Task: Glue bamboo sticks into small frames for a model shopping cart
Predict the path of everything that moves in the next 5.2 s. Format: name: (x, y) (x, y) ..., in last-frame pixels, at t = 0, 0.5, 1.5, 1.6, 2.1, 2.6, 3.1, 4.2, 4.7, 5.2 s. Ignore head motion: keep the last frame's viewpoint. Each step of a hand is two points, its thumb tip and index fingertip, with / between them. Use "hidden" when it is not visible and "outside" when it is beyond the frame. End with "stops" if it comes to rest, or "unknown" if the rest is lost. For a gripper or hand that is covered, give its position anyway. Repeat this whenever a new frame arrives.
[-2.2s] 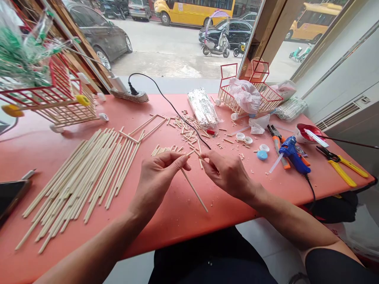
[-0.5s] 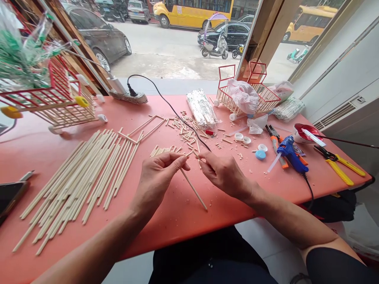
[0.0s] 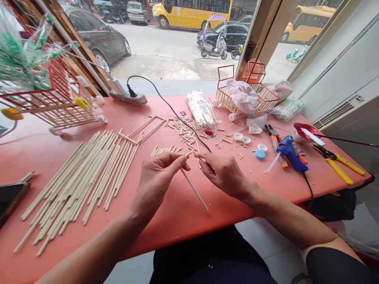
left hand: (190, 157)/(190, 163) (189, 157)/(188, 163) (189, 156)/(188, 162) (189, 156)/(189, 163) (190, 157)/(189, 162) (190, 157)/(189, 162) (190, 157)/(190, 163) (190, 157)/(190, 162) (190, 157)/(191, 161) (191, 157)/(192, 152)

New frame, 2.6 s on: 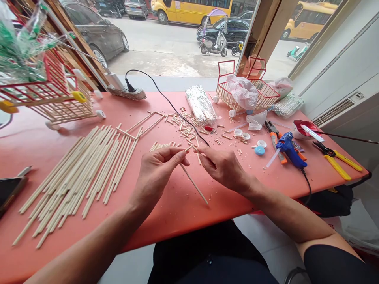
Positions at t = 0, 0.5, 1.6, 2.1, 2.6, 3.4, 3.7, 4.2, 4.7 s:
left hand: (189, 152)/(189, 157) (189, 152)/(190, 158) (190, 152)/(190, 157) (190, 152)/(190, 156) (191, 152)/(191, 147) (189, 152)/(191, 143) (190, 153)/(190, 149) stops

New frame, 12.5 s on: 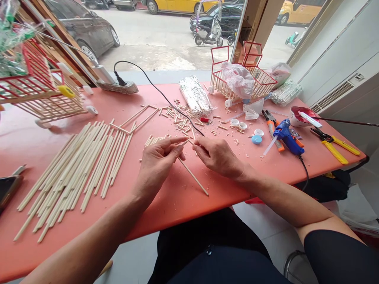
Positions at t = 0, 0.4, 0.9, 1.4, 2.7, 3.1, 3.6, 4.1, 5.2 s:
right hand: (195, 146)/(196, 152) (196, 148)/(198, 155) (196, 149)/(199, 155) (195, 149)/(198, 155) (197, 149)/(202, 156) (194, 146)/(199, 156) (195, 148)/(201, 158) (194, 150)/(203, 159) (196, 151)/(205, 159)

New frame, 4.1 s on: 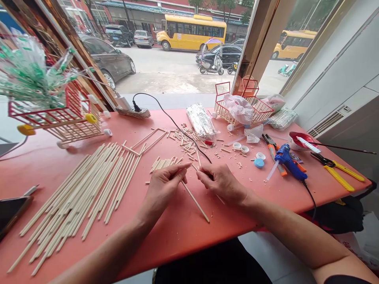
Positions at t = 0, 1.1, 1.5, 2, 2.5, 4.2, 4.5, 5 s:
left hand: (188, 169)/(192, 164) (189, 170)/(194, 165) (189, 169)/(194, 165) (189, 171)/(194, 165) (191, 168)/(194, 164) (191, 170)/(190, 178) stops

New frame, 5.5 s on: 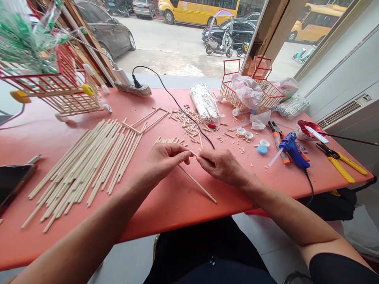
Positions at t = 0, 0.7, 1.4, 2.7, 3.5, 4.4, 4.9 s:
left hand: (195, 153)/(190, 162) (195, 151)/(191, 159) (192, 151)/(191, 162) (187, 153)/(188, 161) stops

